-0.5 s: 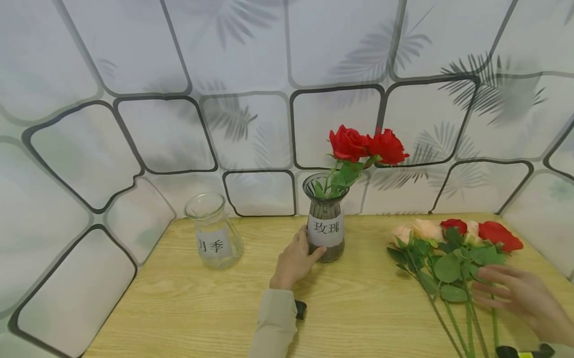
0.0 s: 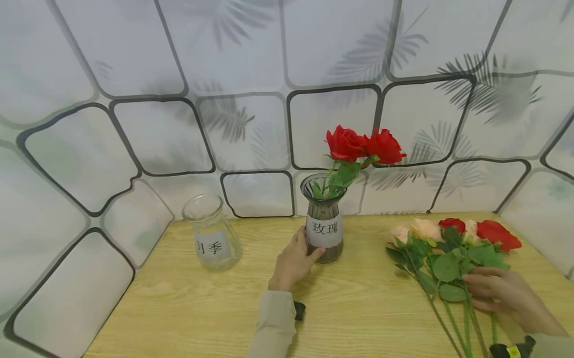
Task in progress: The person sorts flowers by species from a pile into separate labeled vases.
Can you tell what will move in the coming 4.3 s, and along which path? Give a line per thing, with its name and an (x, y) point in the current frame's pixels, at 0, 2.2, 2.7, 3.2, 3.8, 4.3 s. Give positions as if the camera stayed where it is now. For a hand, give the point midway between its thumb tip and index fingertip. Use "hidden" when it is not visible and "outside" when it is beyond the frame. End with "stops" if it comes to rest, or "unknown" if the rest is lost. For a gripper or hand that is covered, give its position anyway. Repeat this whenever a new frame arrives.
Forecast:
dark red rosebud: (453, 239) (480, 226) (477, 217) (481, 214) (485, 210) (488, 206)
right hand: (469, 276) (464, 270) (465, 246) unknown

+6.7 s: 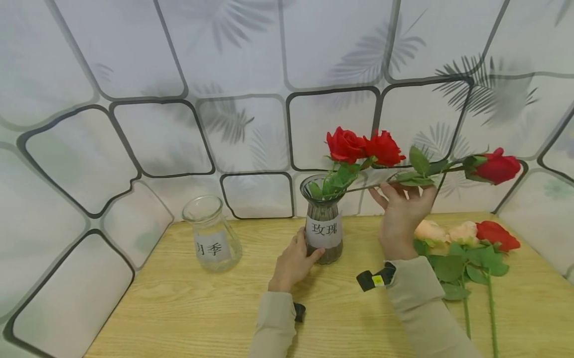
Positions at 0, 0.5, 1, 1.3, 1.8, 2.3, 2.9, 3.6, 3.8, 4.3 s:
dark red rosebud: (453, 166) (427, 151) (392, 141) (385, 135) (359, 139) stops
right hand: (404, 169) (373, 167) (353, 171) (352, 170) (341, 173) (348, 176) (373, 199) (407, 219) (414, 224) (455, 236)

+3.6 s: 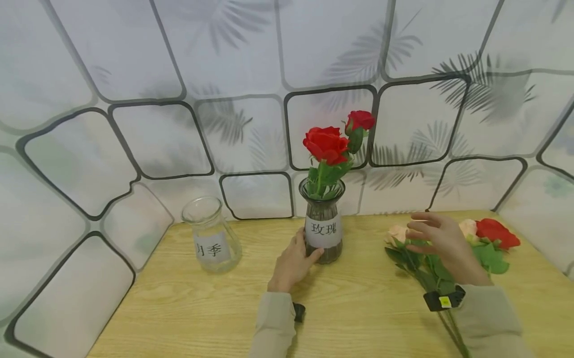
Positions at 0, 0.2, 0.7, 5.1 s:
right hand: (406, 218) (414, 223) (454, 234) unknown

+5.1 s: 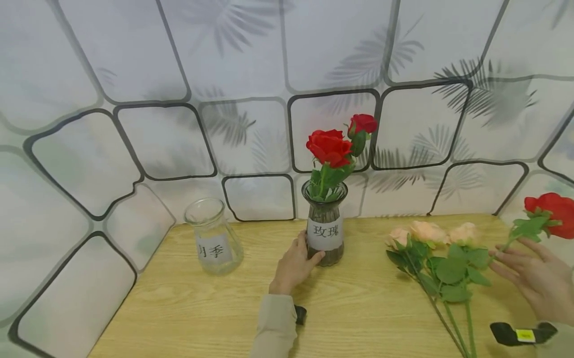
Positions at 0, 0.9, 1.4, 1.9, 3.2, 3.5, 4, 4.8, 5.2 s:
large open red rose: hidden (511, 206) (494, 185) (491, 180) (469, 151) (456, 139) (442, 139) (410, 137) (389, 141)

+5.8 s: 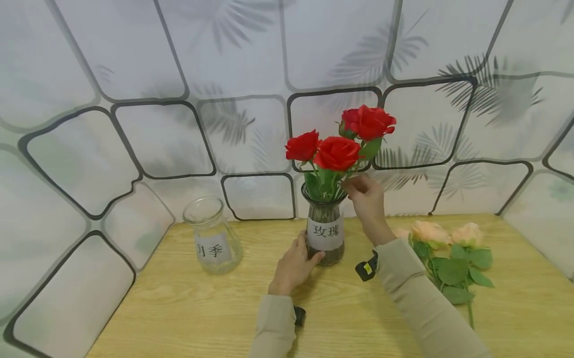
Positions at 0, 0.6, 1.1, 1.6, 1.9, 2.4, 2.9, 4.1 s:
large open red rose: (369, 142) (358, 134) stops
left hand: (314, 240) (295, 246) (261, 245) (238, 246) (220, 245) (202, 244) (203, 242) (207, 242)
right hand: (344, 182) (354, 185) (386, 202) (410, 222) (423, 230) (445, 246) (453, 254) (478, 276)

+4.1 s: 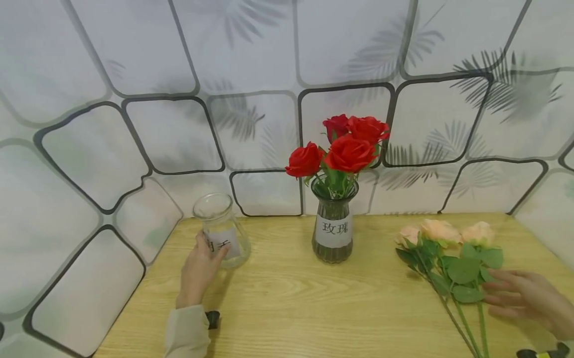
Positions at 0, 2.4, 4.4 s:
pale peach rose: (480, 261) hidden (499, 255)

